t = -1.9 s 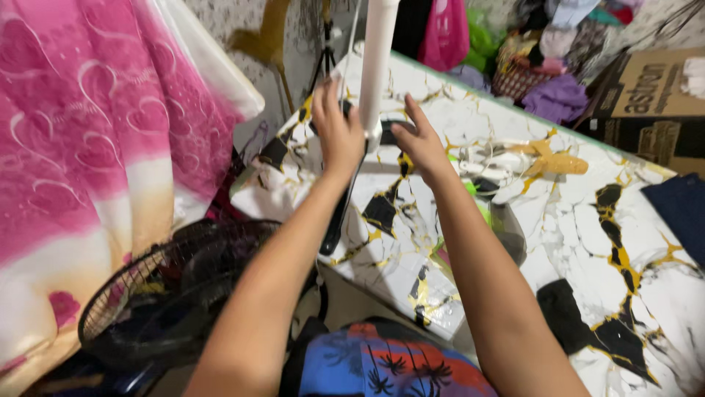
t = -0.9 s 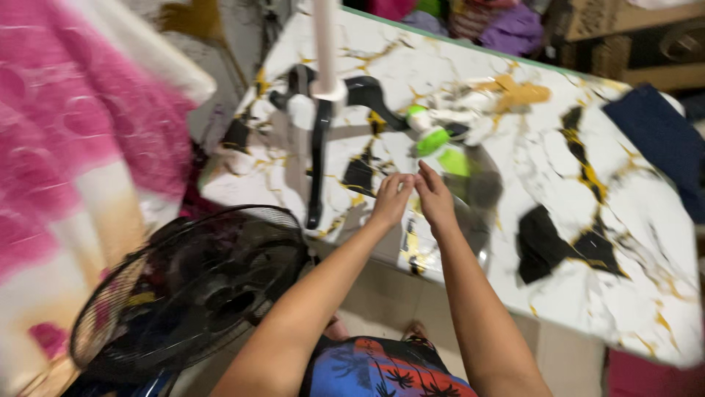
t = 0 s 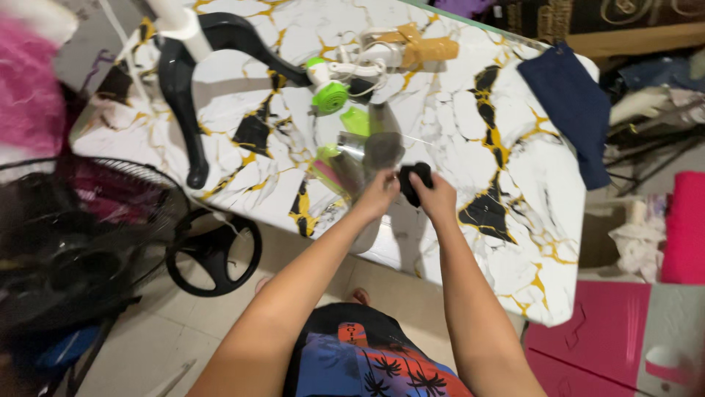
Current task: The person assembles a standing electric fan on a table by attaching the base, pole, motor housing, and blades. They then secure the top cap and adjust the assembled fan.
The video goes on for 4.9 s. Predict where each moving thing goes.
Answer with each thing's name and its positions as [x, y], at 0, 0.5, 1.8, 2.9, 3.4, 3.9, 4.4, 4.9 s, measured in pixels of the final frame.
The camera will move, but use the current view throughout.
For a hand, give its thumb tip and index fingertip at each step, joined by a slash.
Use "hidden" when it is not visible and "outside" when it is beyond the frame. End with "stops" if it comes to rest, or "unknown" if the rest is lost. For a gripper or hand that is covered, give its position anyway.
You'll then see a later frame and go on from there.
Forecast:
black cloth: [415, 181] [273, 115] [247, 107] [241, 101] [247, 93] [226, 102] [250, 67] [183, 45]
left hand: [394, 177]/[396, 174] [272, 104]/[270, 112] [239, 94]/[238, 96] [218, 102]/[237, 102] [235, 100]/[250, 101] [226, 88]/[232, 86] [203, 90]/[195, 78] [217, 88]/[200, 62]
right hand: [413, 182]/[423, 184] [291, 122]/[306, 103] [285, 73]/[283, 67] [269, 97]/[266, 86] [265, 63]/[251, 72] [258, 89]/[259, 97] [265, 48]/[264, 45] [223, 72]/[209, 47]

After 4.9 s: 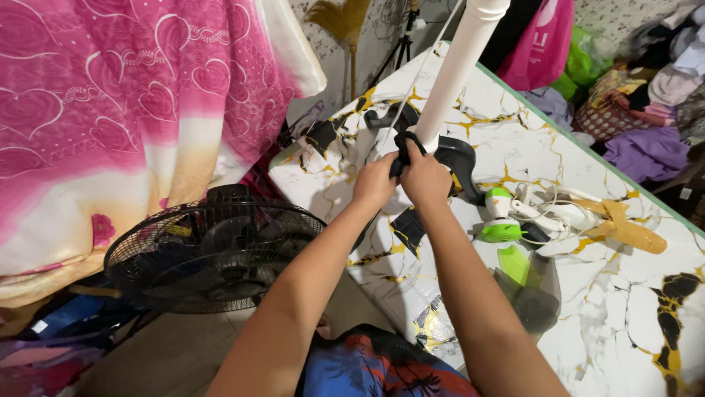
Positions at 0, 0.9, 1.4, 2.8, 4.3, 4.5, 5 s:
black cloth: [404, 149] [410, 168] [418, 173] [457, 152] [427, 190] [445, 225] [542, 338]
left hand: [398, 180]/[396, 153] [400, 181]/[395, 152] [401, 182]/[396, 154] [405, 183]/[401, 154] [421, 193]/[434, 181] [448, 210]/[441, 216] [490, 309]/[490, 281]
right hand: [412, 170]/[411, 145] [398, 191]/[409, 168] [405, 183]/[421, 163] [431, 154]/[435, 142] [436, 183]/[442, 151] [465, 217]/[462, 205] [540, 332]/[553, 325]

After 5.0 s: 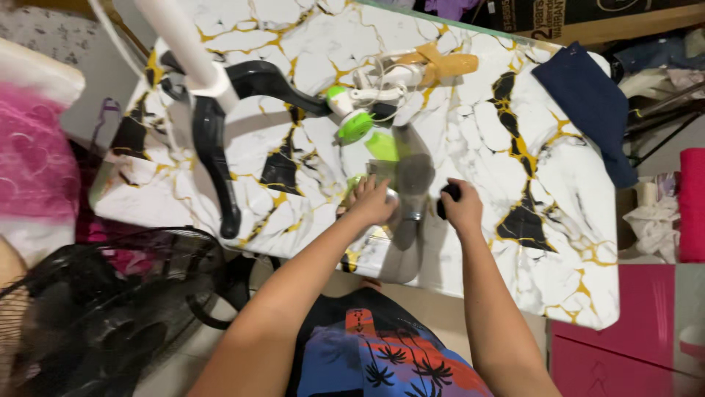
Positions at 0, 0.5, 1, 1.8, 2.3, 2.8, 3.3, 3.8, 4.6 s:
black cloth: [447, 198] [445, 198] [434, 188] [311, 179] [314, 158] [274, 188] [278, 162] [290, 162] [287, 182]
translucent grey fan blade: [403, 218] [411, 223] [425, 176] [328, 153] [298, 173] [257, 156] [278, 160] [276, 162] [284, 154]
left hand: [398, 202]/[387, 179] [406, 199]/[395, 189] [413, 202]/[408, 174] [323, 198]/[314, 173] [284, 171]/[290, 166] [242, 158]/[284, 156] [266, 154]/[296, 148] [271, 156]/[303, 148] [272, 160]/[310, 151]
right hand: [443, 195]/[450, 182] [441, 202]/[449, 185] [430, 194]/[437, 177] [332, 172]/[311, 156] [317, 159]/[316, 143] [283, 198]/[272, 176] [292, 174]/[269, 166] [303, 158]/[278, 143] [300, 181]/[284, 171]

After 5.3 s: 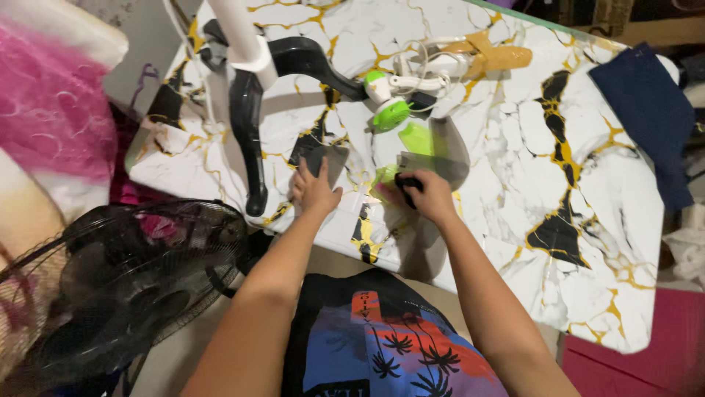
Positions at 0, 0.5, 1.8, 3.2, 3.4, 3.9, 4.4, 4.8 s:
black cloth: [409, 186] [468, 182] [407, 184] [444, 203] [439, 193] [397, 175] [355, 180] [349, 146]
translucent grey fan blade: [326, 168] [314, 176] stops
translucent grey fan blade: [419, 237] [449, 237] [418, 144] [436, 233] [442, 173] [421, 153] [355, 135] [327, 151]
left hand: [343, 190]/[328, 155] [426, 221]/[441, 204] [369, 120]/[411, 125] [432, 189]/[418, 193] [421, 164]/[424, 172] [365, 142]/[416, 151] [331, 122]/[364, 131] [328, 141]/[330, 141]
right hand: [407, 188]/[404, 175] [465, 181]/[467, 167] [421, 188]/[411, 166] [446, 198]/[450, 189] [435, 199]/[439, 185] [416, 177]/[402, 163] [368, 191]/[357, 175] [357, 159]/[350, 146]

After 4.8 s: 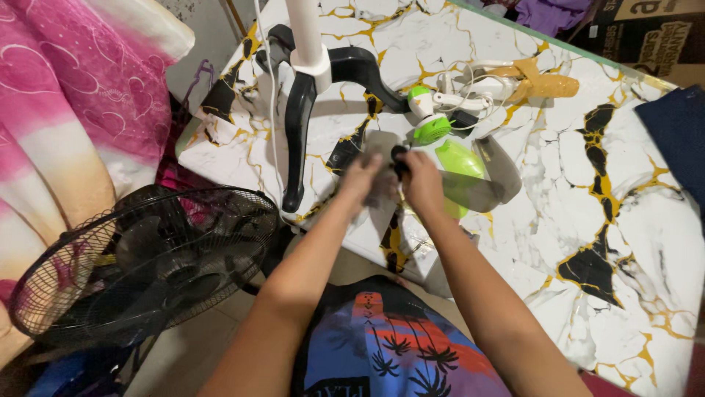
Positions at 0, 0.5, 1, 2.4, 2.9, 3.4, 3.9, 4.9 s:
black cloth: [400, 161] [393, 196] [499, 218] [484, 200] [514, 154] [509, 190] [536, 195] [500, 151]
translucent grey fan blade: [380, 163] [363, 177] stops
translucent grey fan blade: [443, 268] [443, 268] [451, 270] [473, 149] [486, 192] [476, 175] [497, 193] [468, 181]
left hand: [380, 153]/[379, 153] [352, 170]/[342, 153] [450, 252]/[438, 245] [446, 125]/[479, 124] [477, 149]/[506, 152] [453, 140]/[490, 146] [484, 181]/[488, 166] [438, 203]/[450, 173]
right hand: [406, 174]/[402, 161] [392, 200]/[394, 185] [495, 223]/[504, 211] [488, 212]/[490, 188] [513, 175]/[514, 153] [508, 198]/[517, 181] [547, 191]/[545, 184] [500, 176]/[493, 151]

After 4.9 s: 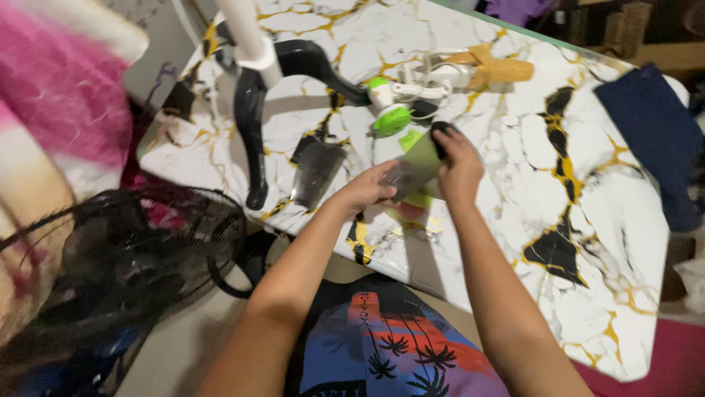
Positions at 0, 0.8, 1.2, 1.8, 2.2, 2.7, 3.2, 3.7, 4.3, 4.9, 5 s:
black cloth: [442, 136] [460, 199] [479, 206] [429, 166] [417, 171] [470, 132] [466, 168] [446, 176] [433, 178] [372, 184] [373, 180]
translucent grey fan blade: [414, 168] [319, 173] stops
translucent grey fan blade: [440, 178] [440, 178] [452, 194] [428, 169] [429, 159] [436, 169] [432, 159] [457, 148] [390, 134] [333, 111] [327, 119]
left hand: [391, 192]/[402, 161] [408, 192]/[427, 170] [434, 207]/[443, 169] [402, 149]/[439, 175] [404, 156]/[435, 175] [417, 159]/[448, 167] [421, 151]/[441, 161] [437, 193]/[446, 149] [387, 150]/[385, 130] [321, 135]/[317, 118] [313, 146]/[316, 129]
right hand: [445, 161]/[434, 136] [463, 202]/[462, 186] [482, 211]/[481, 194] [436, 183]/[427, 158] [431, 183]/[417, 158] [465, 156]/[456, 132] [461, 182]/[457, 161] [457, 195]/[444, 174] [444, 188]/[438, 163] [377, 193]/[375, 175] [375, 186]/[373, 168]

